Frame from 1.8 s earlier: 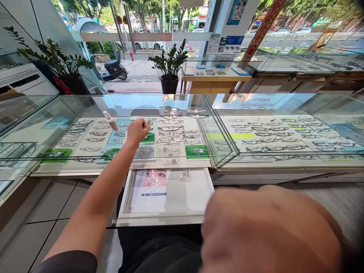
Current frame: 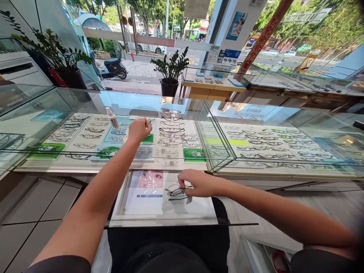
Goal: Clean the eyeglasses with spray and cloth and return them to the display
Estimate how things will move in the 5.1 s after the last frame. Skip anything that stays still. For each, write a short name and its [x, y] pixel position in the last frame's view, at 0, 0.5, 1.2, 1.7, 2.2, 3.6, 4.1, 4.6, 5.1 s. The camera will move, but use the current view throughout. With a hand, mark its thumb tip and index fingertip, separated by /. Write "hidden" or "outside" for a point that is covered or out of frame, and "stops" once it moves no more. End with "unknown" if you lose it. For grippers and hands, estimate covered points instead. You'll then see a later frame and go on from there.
cream cleaning cloth: [148, 122] [148, 122] [149, 122] [149, 122] [149, 122] [149, 122] [127, 134] [137, 130] [137, 130]
dark thin-rimmed eyeglasses: [179, 191] [185, 148] [189, 124] [189, 128] [188, 130] [184, 125] [188, 123] stops
left hand: [148, 127]/[146, 128] [148, 128]/[145, 129] [148, 129]/[144, 130] [148, 128]/[144, 130] [148, 128]/[144, 130] [148, 128]/[144, 129] [147, 122]/[146, 123] [173, 143]/[170, 140] [170, 142]/[168, 141]

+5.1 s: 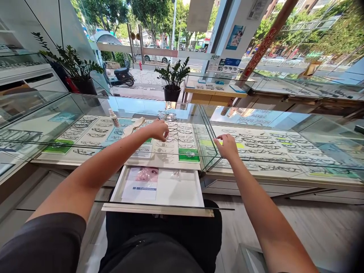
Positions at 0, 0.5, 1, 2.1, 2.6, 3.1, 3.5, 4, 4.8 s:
thin metal-frame eyeglasses: [168, 139] [169, 141] [170, 184] [167, 153] stops
left hand: [164, 141]/[163, 139] [166, 141]/[165, 141] [167, 186]/[166, 185] [167, 155]/[165, 157] [168, 149]/[167, 148] [169, 150]/[167, 150] [168, 156]/[167, 158] [166, 156]/[166, 156] [164, 125]/[163, 127]

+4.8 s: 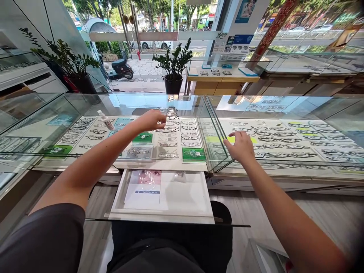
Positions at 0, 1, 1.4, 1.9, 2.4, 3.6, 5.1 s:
black-frame eyeglasses: [168, 129] [172, 138] [179, 192] [172, 149] [171, 137] [170, 143] [170, 139]
left hand: [163, 125]/[162, 127] [169, 137]/[167, 138] [174, 195]/[172, 193] [169, 152]/[170, 152] [168, 138]/[169, 139] [172, 138]/[171, 137] [167, 119]/[165, 115]

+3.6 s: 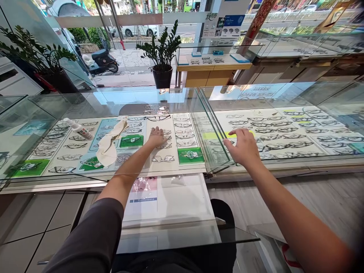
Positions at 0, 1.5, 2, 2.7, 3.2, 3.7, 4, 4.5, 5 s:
black-frame eyeglasses: [157, 118] [159, 115] [162, 119] [179, 196] [165, 136] [164, 125] [164, 127] stops
left hand: [166, 138]/[164, 137] [157, 119]/[155, 114] [156, 119]/[157, 121] [171, 193]/[172, 196] [161, 136]/[163, 139] [160, 129]/[162, 130] [163, 128]/[162, 129] [164, 127]/[162, 126] [163, 147]/[162, 146]

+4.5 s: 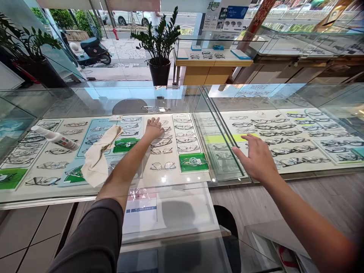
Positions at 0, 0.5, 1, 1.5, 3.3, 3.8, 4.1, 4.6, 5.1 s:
left hand: [162, 128]/[161, 128] [162, 152]/[161, 150] [161, 154]/[160, 154] [162, 143]/[160, 144] [162, 131]/[162, 131] [160, 123]/[159, 123] unknown

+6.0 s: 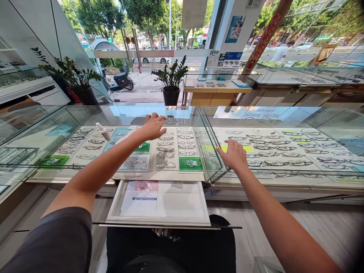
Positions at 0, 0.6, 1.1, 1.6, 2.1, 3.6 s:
light rimless eyeglasses: [167, 121] [175, 192] [168, 144] [168, 128] [170, 128] [163, 130]
left hand: [166, 129]/[166, 126] [173, 204]/[171, 197] [172, 145]/[169, 138] [174, 132]/[169, 128] [176, 132]/[171, 132] [131, 239]/[113, 219]
right hand: [218, 146]/[224, 142] [218, 146]/[225, 142] [219, 147]/[226, 142] [220, 149]/[228, 144] [221, 149]/[228, 145] [253, 228]/[261, 220]

